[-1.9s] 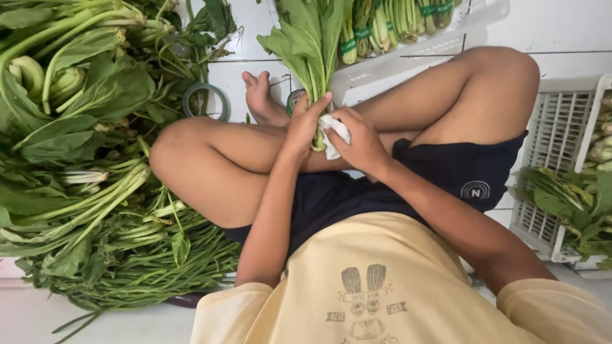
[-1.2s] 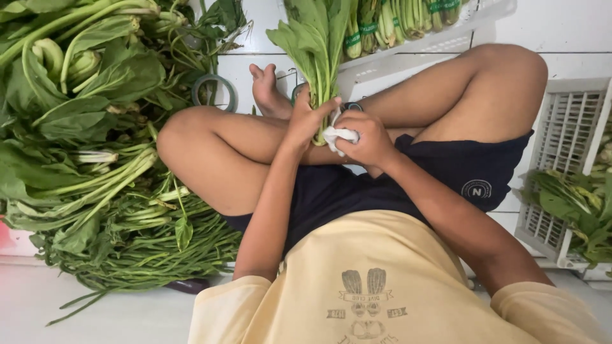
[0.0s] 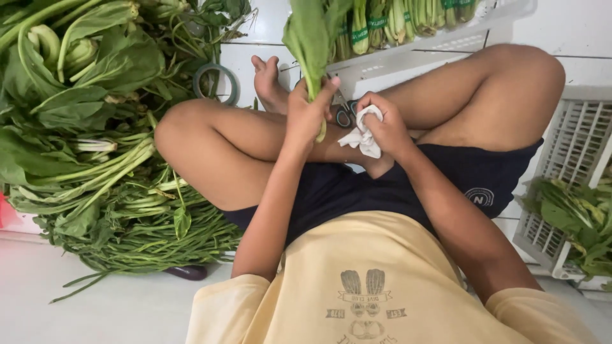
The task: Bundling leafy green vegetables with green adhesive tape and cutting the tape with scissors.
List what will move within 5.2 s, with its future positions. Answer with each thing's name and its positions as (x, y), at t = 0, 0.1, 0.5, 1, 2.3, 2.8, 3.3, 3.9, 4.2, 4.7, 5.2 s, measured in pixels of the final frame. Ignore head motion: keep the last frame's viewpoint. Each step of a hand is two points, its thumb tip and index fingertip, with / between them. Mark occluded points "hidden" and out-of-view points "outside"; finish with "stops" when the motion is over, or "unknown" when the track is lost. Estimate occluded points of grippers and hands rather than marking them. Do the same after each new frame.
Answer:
bunch of leafy green vegetables: (313, 48) (308, 50) (325, 32) (334, 25) (325, 22) (325, 24) (324, 20) (330, 20) (333, 24) (327, 32) (327, 32)
crumpled white cloth: (363, 133) (364, 128) (343, 81) outside (234, 37) (233, 22) (244, 31) outside (252, 60) (306, 104) (339, 84)
left hand: (337, 82)/(329, 88) (330, 76)/(327, 86) (324, 57)/(339, 68) (340, 65)/(348, 66) (342, 52)/(346, 77) (351, 58)/(354, 72) (349, 55)/(348, 75) (345, 58)/(359, 59) (344, 66)/(368, 67) (338, 83)/(324, 100) (323, 110)/(317, 97)
right hand: (366, 119)/(356, 116) (367, 115)/(358, 112) (362, 112)/(368, 83) (336, 77)/(346, 59) (335, 136)/(352, 110) (345, 102)/(347, 94) (343, 108)/(348, 103) (340, 80)/(336, 64) (355, 123)/(348, 114) (359, 115)/(353, 96) (348, 119)/(355, 107)

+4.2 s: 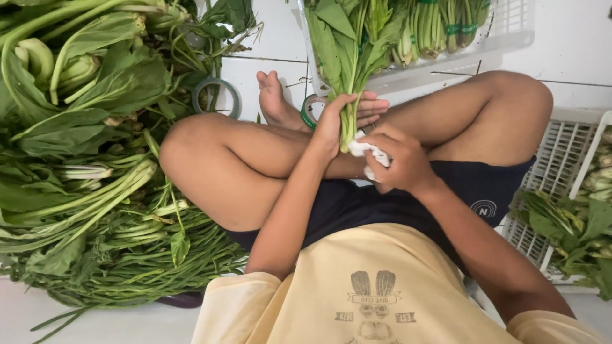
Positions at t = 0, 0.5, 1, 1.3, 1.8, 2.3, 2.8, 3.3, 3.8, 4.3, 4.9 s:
crumpled white cloth: (368, 153) (368, 143) (383, 117) (371, 110) stops
roll of green printed tape: (315, 112) (315, 112) (314, 113) (315, 125) (321, 129) (343, 146) (363, 129) (355, 143) (345, 157) (350, 159) (342, 150)
left hand: (351, 95)/(373, 95) (348, 112)/(330, 126) (329, 134)/(322, 122) (320, 118)/(312, 117) (316, 118)/(308, 125) (323, 115)/(320, 144) (341, 122)/(339, 151) (332, 120)/(339, 141) (329, 133)/(334, 143) (335, 144)/(332, 148) (336, 152)/(327, 143)
right hand: (364, 151)/(359, 143) (365, 141)/(360, 123) (353, 144)/(361, 132) (352, 139)/(368, 132) (369, 132)/(386, 133) (337, 173)/(363, 122) (362, 155)/(387, 106) (346, 171)/(375, 124) (349, 178)/(359, 154) (348, 168)/(355, 158) (354, 159)/(352, 149)

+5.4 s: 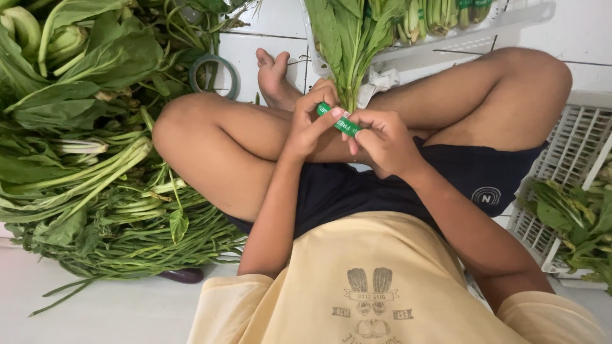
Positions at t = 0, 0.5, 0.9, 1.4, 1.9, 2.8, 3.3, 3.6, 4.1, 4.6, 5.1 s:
roll of green printed tape: (339, 120) (344, 121) (340, 118) (402, 78) (367, 41) (379, 43) (379, 58) (378, 64) (381, 58) (392, 31) (408, 1)
left hand: (341, 111)/(329, 119) (335, 100)/(330, 118) (320, 90)/(340, 97) (420, 62)/(412, 42) (388, 14)/(396, 18) (385, 17)/(386, 17) (374, 25)/(386, 39) (369, 27)/(384, 40) (372, 25)/(385, 42) (370, 22)/(374, 24) (402, 43)/(404, 54)
right hand: (360, 136)/(346, 145) (357, 134)/(353, 150) (362, 139)/(343, 147) (399, 132)/(404, 88) (388, 73)/(423, 29) (378, 69)/(399, 59) (371, 79)/(393, 81) (371, 88)/(394, 96) (373, 79)/(390, 66) (417, 51)/(431, 39) (410, 61)/(408, 28)

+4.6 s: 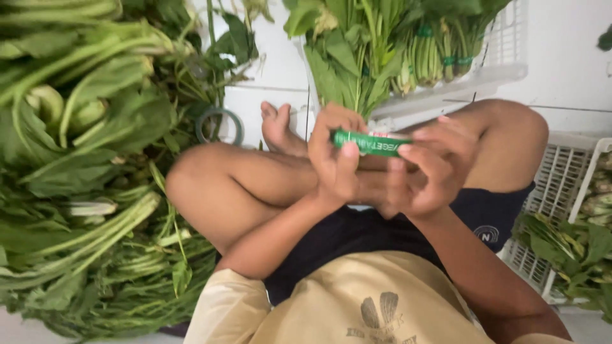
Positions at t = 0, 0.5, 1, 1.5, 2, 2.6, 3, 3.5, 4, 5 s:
roll of green printed tape: (371, 143) (383, 129) (386, 133) (409, 135) (428, 148) (402, 136) (404, 135) (407, 136) (406, 137) (403, 143)
left hand: (352, 145)/(355, 134) (381, 171)/(383, 165) (380, 173)/(387, 163) (410, 177)/(386, 127) (413, 195)/(409, 112) (411, 172)/(401, 120) (411, 179)/(382, 92) (414, 173)/(382, 104) (398, 166)/(396, 89) (412, 173)/(401, 115)
right hand: (393, 158)/(404, 149) (388, 171)/(384, 147) (397, 161)/(413, 126) (451, 129)/(448, 113) (458, 155)/(447, 121) (414, 171)/(425, 135) (430, 177)/(406, 155) (427, 173)/(402, 150) (430, 179)/(411, 156) (415, 170)/(399, 169)

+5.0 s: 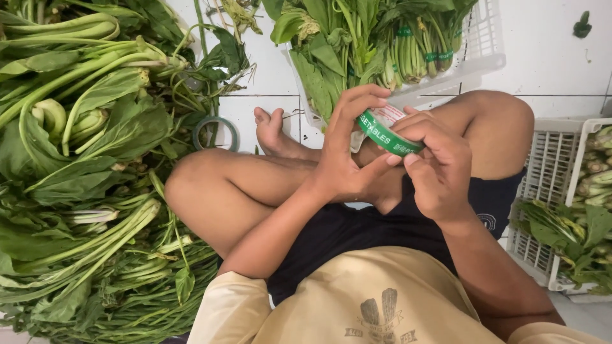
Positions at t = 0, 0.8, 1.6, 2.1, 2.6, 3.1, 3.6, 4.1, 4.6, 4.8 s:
roll of green printed tape: (390, 130) (388, 131) (384, 135) (378, 136) (388, 134) (388, 135) (391, 140) (389, 138) (385, 131) (385, 132)
left hand: (400, 158)/(385, 102) (403, 158)/(383, 110) (404, 167)/(378, 95) (412, 164)/(368, 100) (417, 168)/(364, 88) (408, 158)/(374, 97) (413, 163)/(396, 116) (390, 162)/(387, 101) (400, 159)/(379, 101) (398, 159)/(376, 103)

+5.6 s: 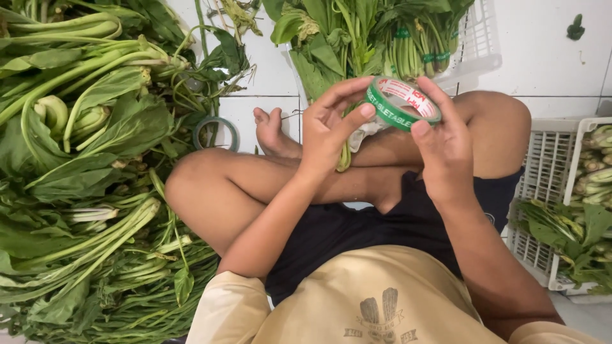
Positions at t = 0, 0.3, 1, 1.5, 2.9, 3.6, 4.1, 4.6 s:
roll of green printed tape: (403, 104) (406, 109) (414, 130) (430, 136) (410, 131) (408, 143) (388, 145) (383, 163)
left hand: (375, 111)/(367, 82) (376, 107)/(372, 95) (395, 153)/(397, 131) (394, 147)/(390, 128) (393, 148)/(390, 123) (390, 148)/(396, 120) (378, 154)/(381, 129) (380, 170)/(382, 142)
right hand: (418, 122)/(421, 78) (433, 121)/(420, 81) (468, 129)/(401, 102) (483, 123)/(400, 109) (441, 135)/(420, 92) (430, 145)/(433, 161) (423, 155)/(410, 164) (382, 175)/(392, 154)

